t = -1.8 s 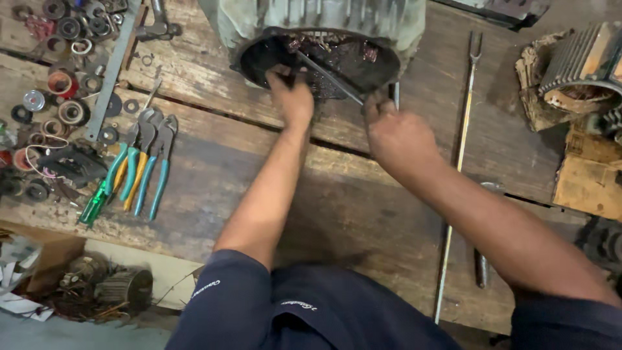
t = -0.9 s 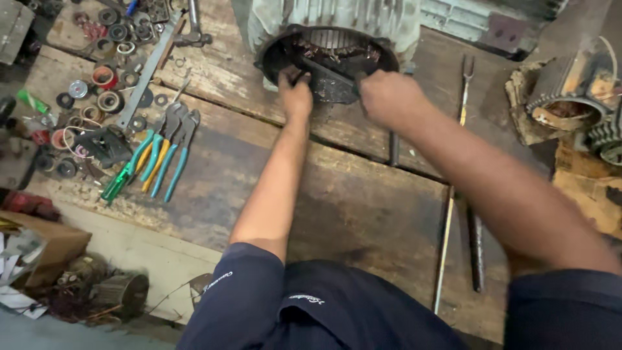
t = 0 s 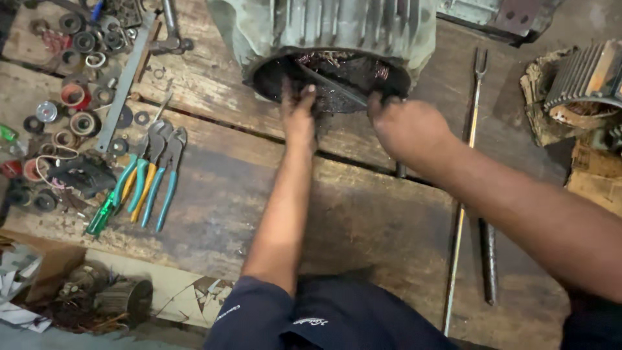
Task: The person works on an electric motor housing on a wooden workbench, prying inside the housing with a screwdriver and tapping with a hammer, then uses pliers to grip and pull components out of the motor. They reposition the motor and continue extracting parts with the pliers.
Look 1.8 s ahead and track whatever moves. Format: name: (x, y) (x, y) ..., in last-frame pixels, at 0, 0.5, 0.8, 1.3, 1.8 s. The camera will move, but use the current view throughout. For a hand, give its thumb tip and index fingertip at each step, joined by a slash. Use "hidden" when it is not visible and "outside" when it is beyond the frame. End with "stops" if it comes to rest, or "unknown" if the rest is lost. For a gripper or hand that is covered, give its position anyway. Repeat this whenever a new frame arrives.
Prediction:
long screwdriver with green handle: (358, 98) (360, 125) (345, 127) (345, 141) (317, 166)
left hand: (312, 87)/(289, 74) (286, 65)/(282, 62) (274, 55)/(272, 51) (270, 46)/(267, 52) (276, 39)/(274, 47)
right hand: (389, 123)/(380, 97) (375, 152)/(382, 132) (360, 160)/(368, 143) (364, 179)/(368, 157) (328, 204)/(328, 184)

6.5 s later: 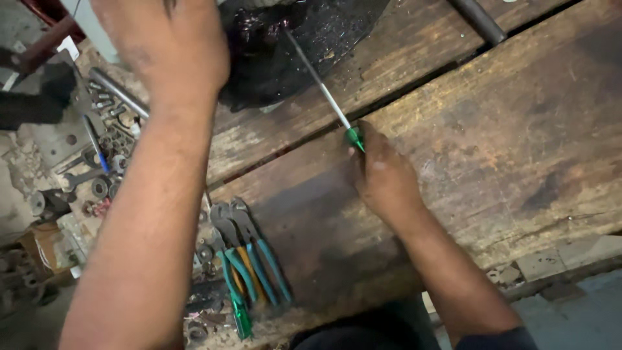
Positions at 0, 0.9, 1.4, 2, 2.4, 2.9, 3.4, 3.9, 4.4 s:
left hand: outside (305, 83)/(263, 46) (295, 74)/(271, 35) (283, 82)/(260, 32) (277, 93)/(263, 45) (297, 69)/(266, 36) (286, 52)/(267, 37) (281, 40)/(271, 34) (282, 54)/(266, 38)

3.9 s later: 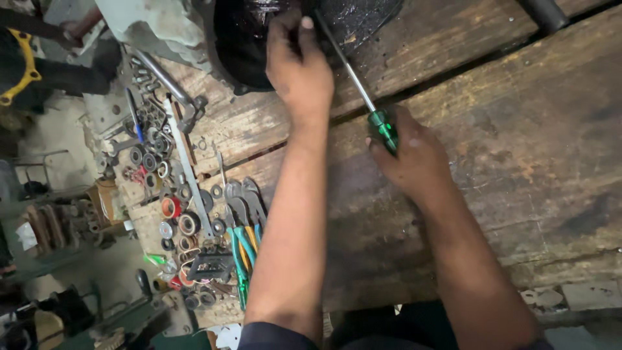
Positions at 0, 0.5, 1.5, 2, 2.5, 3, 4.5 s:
long screwdriver with green handle: (362, 92) (365, 92) (358, 104) (360, 102) (369, 102) (367, 97) (348, 94)
left hand: (304, 20)/(295, 13) (307, 34)/(291, 17) (336, 74)/(336, 70) (342, 79)/(340, 75) (352, 74)/(358, 76) (356, 62)/(356, 73) (336, 52)/(351, 57)
right hand: (372, 141)/(389, 114) (382, 138)/(386, 112) (363, 147)/(379, 109) (373, 152)/(385, 110) (386, 153)/(398, 111) (383, 140)/(380, 110) (356, 163)/(368, 137)

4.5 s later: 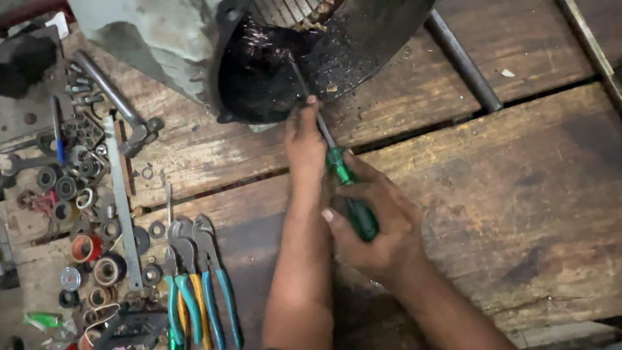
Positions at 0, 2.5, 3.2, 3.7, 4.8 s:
long screwdriver with green handle: (329, 142) hidden (418, 42) (460, 114) (393, 106)
left hand: (308, 102)/(320, 109) (329, 104)/(283, 82) (344, 102)/(298, 86) (340, 97)/(293, 83) (330, 81)/(292, 61)

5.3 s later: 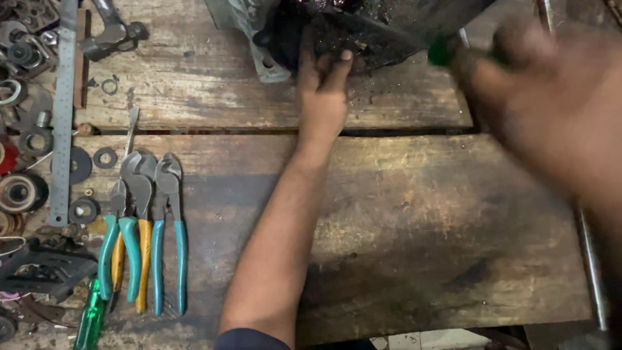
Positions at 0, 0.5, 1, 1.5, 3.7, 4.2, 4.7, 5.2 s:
long screwdriver with green handle: (423, 44) (451, 3) (447, 10) outside hidden (414, 17) (405, 41) (404, 35)
left hand: (347, 59)/(310, 28) (347, 62)/(305, 32) (345, 72)/(305, 43) (366, 75)/(328, 47) (293, 7)/(281, 17) (285, 19)/(273, 36) (280, 24)/(263, 37) (286, 10)/(282, 11)
right hand: (488, 88)/(459, 60) (512, 34)/(514, 3) (523, 36)/(507, 4) (548, 21)/outside outside (472, 36)/(465, 6) (458, 61)/(458, 38) (460, 60)/(455, 28)

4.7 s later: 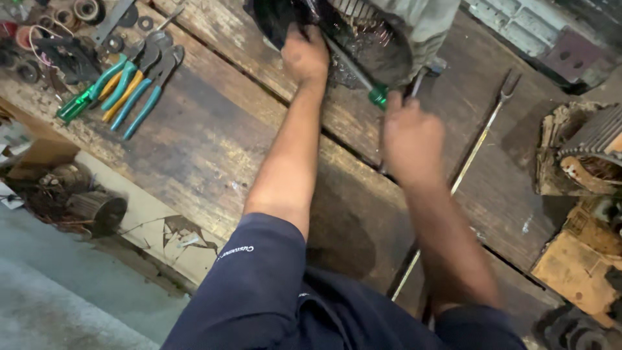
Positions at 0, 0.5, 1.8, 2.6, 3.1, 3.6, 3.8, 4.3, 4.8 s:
long screwdriver with green handle: (363, 80) (367, 76) (411, 195) (425, 157) (418, 149) (415, 150) (417, 178) (394, 167) (363, 198)
left hand: (312, 20)/(300, 22) (318, 13)/(319, 13) (338, 40)/(344, 24) (345, 40)/(346, 24) (356, 32)/(346, 22) (332, 13)/(337, 4) (324, 18)/(330, 10) (300, 5)/outside (345, 38)/(345, 27)
right hand: (389, 116)/(397, 101) (393, 117)/(400, 94) (412, 240)/(432, 226) (423, 217)/(446, 195) (420, 208)/(439, 186) (415, 210)/(438, 192) (415, 231)/(433, 218) (394, 218)/(412, 203) (349, 238)/(369, 228)

